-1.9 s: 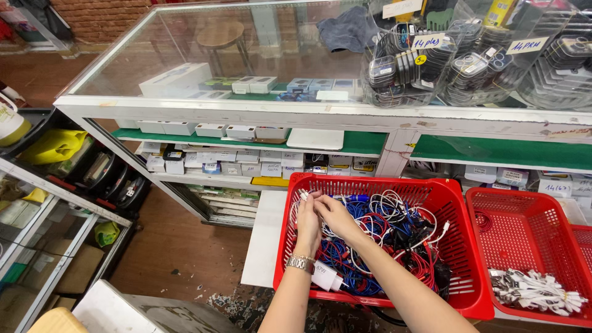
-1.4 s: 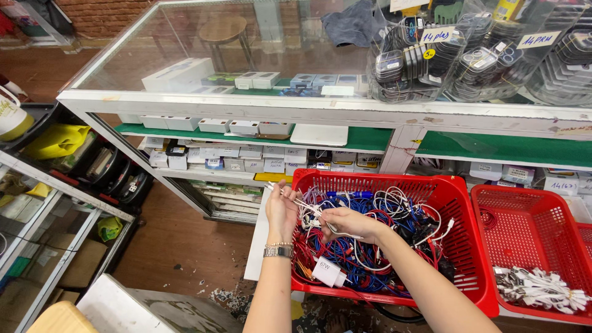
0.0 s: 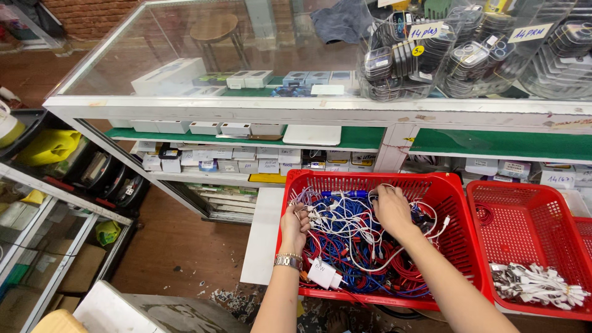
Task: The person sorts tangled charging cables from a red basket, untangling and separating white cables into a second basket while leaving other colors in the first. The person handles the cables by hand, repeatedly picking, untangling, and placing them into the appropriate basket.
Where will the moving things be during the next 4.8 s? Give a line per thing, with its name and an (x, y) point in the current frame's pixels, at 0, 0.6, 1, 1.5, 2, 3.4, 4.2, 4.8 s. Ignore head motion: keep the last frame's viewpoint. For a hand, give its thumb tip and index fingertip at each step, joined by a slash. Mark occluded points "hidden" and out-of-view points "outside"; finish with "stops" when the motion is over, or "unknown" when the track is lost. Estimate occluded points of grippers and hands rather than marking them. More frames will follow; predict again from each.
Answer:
bundle of short white cables: (306, 214) (303, 215) (308, 201) (286, 213) (302, 215) (303, 208) (310, 203) (298, 205)
left hand: (294, 206)/(302, 206) (295, 200)/(311, 202) (296, 186)/(306, 191) (272, 196)/(283, 201) (298, 201)/(308, 201) (307, 199)/(315, 197) (305, 189)/(319, 192) (279, 188)/(290, 192)
right hand: (373, 199)/(376, 188) (320, 187)/(320, 192) (322, 206)/(322, 216) (318, 219)/(320, 214) (330, 200)/(330, 201) (325, 189)/(327, 193) (318, 206)/(319, 201) (310, 219)/(311, 231)

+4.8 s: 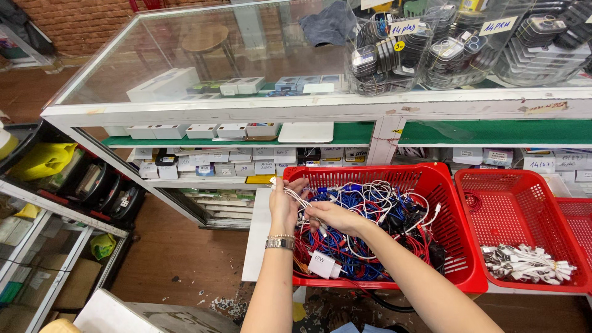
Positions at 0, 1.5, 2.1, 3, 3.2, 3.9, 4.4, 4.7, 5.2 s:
bundle of short white cables: (295, 196) (287, 197) (303, 190) (276, 199) (276, 200) (292, 201) (291, 204) (306, 213) (313, 193)
left hand: (276, 182)/(287, 185) (287, 196)/(297, 196) (302, 184)/(312, 188) (262, 188)/(274, 192) (266, 188)/(278, 194) (280, 188)/(290, 193) (286, 194)/(291, 194) (306, 194)/(315, 197) (299, 180)/(312, 174)
right hand: (307, 208)/(309, 220) (322, 212)/(329, 216) (309, 185)/(307, 188) (323, 206)/(321, 205) (325, 220)/(330, 213) (334, 195)/(337, 193) (338, 216)/(335, 214) (328, 178)/(331, 177) (339, 199)/(330, 199)

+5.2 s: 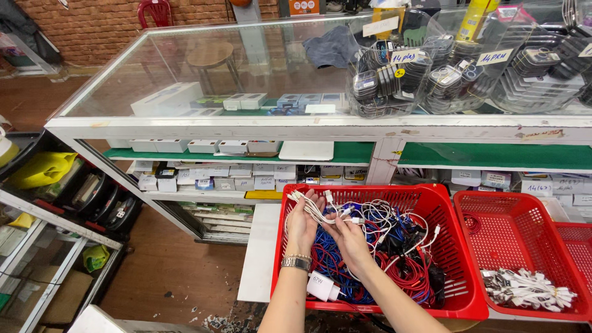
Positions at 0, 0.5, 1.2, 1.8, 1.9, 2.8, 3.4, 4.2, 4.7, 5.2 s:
bundle of short white cables: (314, 211) (331, 209) (347, 219) (351, 237) (347, 239) (380, 203) (426, 223) (482, 198) (535, 213) (552, 203)
left hand: (300, 197)/(313, 192) (331, 205)/(339, 215) (349, 208)/(355, 224) (360, 209)/(365, 221) (360, 209)/(363, 221) (366, 216)/(356, 217) (424, 208)/(427, 201) (487, 199)/(489, 207) (540, 191)/(546, 199) (546, 185)/(556, 193)
right hand: (339, 217)/(331, 217) (338, 208)/(336, 197) (350, 204)/(346, 186) (355, 190)/(360, 201) (353, 194)/(360, 200) (392, 181)/(402, 189) (407, 190)/(420, 190) (522, 185)/(515, 178) (580, 220)/(572, 215) (540, 209)/(536, 209)

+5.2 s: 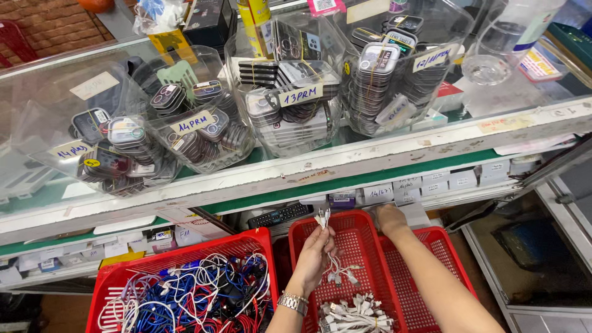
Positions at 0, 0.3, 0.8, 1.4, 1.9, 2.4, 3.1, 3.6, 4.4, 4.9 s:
bundle of short white cables: (330, 250) (335, 243) (335, 245) (350, 255) (338, 247) (310, 262) (339, 301) (325, 296) (341, 296) (350, 301)
thin rubber band: hidden hidden (385, 214) (361, 230) (350, 237) (322, 267) (357, 286) (350, 272) hidden hidden
left hand: (326, 229)/(334, 236) (332, 225)/(341, 231) (333, 225)/(340, 233) (345, 221)/(354, 227) (338, 245)/(344, 253) (311, 252)/(318, 261) (345, 303)/(351, 291) (321, 263)/(332, 272) (333, 313)/(329, 307) (316, 308)/(337, 291)
right hand: (381, 216)/(380, 215) (373, 213)/(377, 213) (381, 215)/(382, 210) (368, 227)/(365, 227) (359, 244)/(356, 227) (330, 281)/(342, 267) (340, 285)/(341, 266) (384, 274)/(371, 274) (365, 291)/(364, 280) (372, 301)/(372, 293)

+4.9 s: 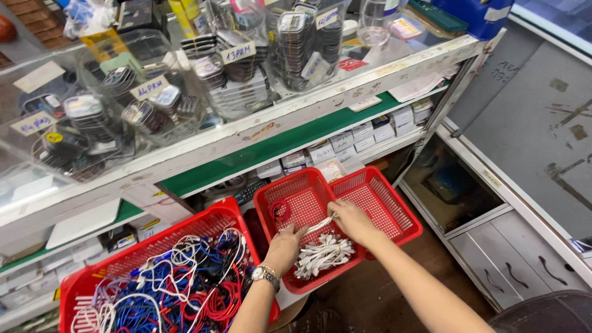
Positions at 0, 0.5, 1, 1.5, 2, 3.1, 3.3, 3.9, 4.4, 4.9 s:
bundle of short white cables: (318, 226) (316, 241) (303, 248) stops
short black cable: hidden hidden hidden hidden (187, 286) (128, 297) (134, 296) (127, 307) (137, 292) (135, 280)
left hand: (292, 243)/(306, 225) (302, 244)/(300, 245) (273, 211)/(274, 208) (175, 258)/(183, 251) (106, 296)/(120, 288) (121, 307)/(117, 298) (125, 304)/(131, 291) (127, 291)/(139, 291) (128, 289)/(135, 286) (128, 287)/(139, 277)
right hand: (335, 220)/(333, 214) (332, 232)/(330, 230) (282, 212)/(282, 209) (191, 257)/(193, 253) (188, 299)/(200, 289) (135, 295)/(140, 293) (138, 292)/(142, 290) (127, 302)/(132, 297) (138, 290)/(142, 286) (145, 279)/(140, 287)

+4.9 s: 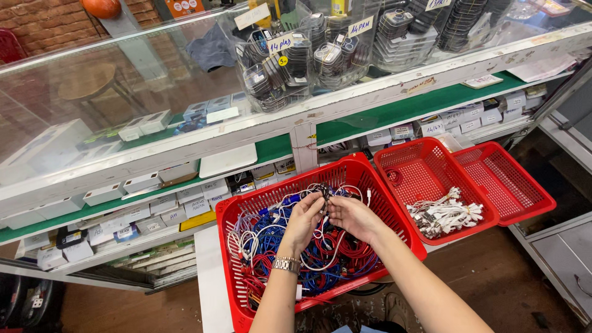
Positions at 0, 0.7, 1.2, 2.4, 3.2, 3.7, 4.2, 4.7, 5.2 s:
short black cable: (325, 196) (328, 188) (332, 191) (314, 186) (315, 186) (307, 185) (315, 192) (341, 191) (315, 187)
left hand: (321, 200)/(325, 195) (325, 195)/(325, 192) (329, 197)/(330, 194) (314, 194)/(316, 188) (320, 193)/(317, 187) (307, 191)/(309, 186) (318, 198)/(313, 192) (327, 200)/(334, 185) (315, 195)/(317, 190)
right hand: (334, 197)/(329, 202) (331, 191)/(333, 195) (332, 198)/(334, 198) (325, 190)/(322, 187) (320, 191)/(324, 187) (319, 193)/(319, 188) (325, 194)/(323, 191) (336, 195)/(336, 191) (324, 201)/(324, 193)

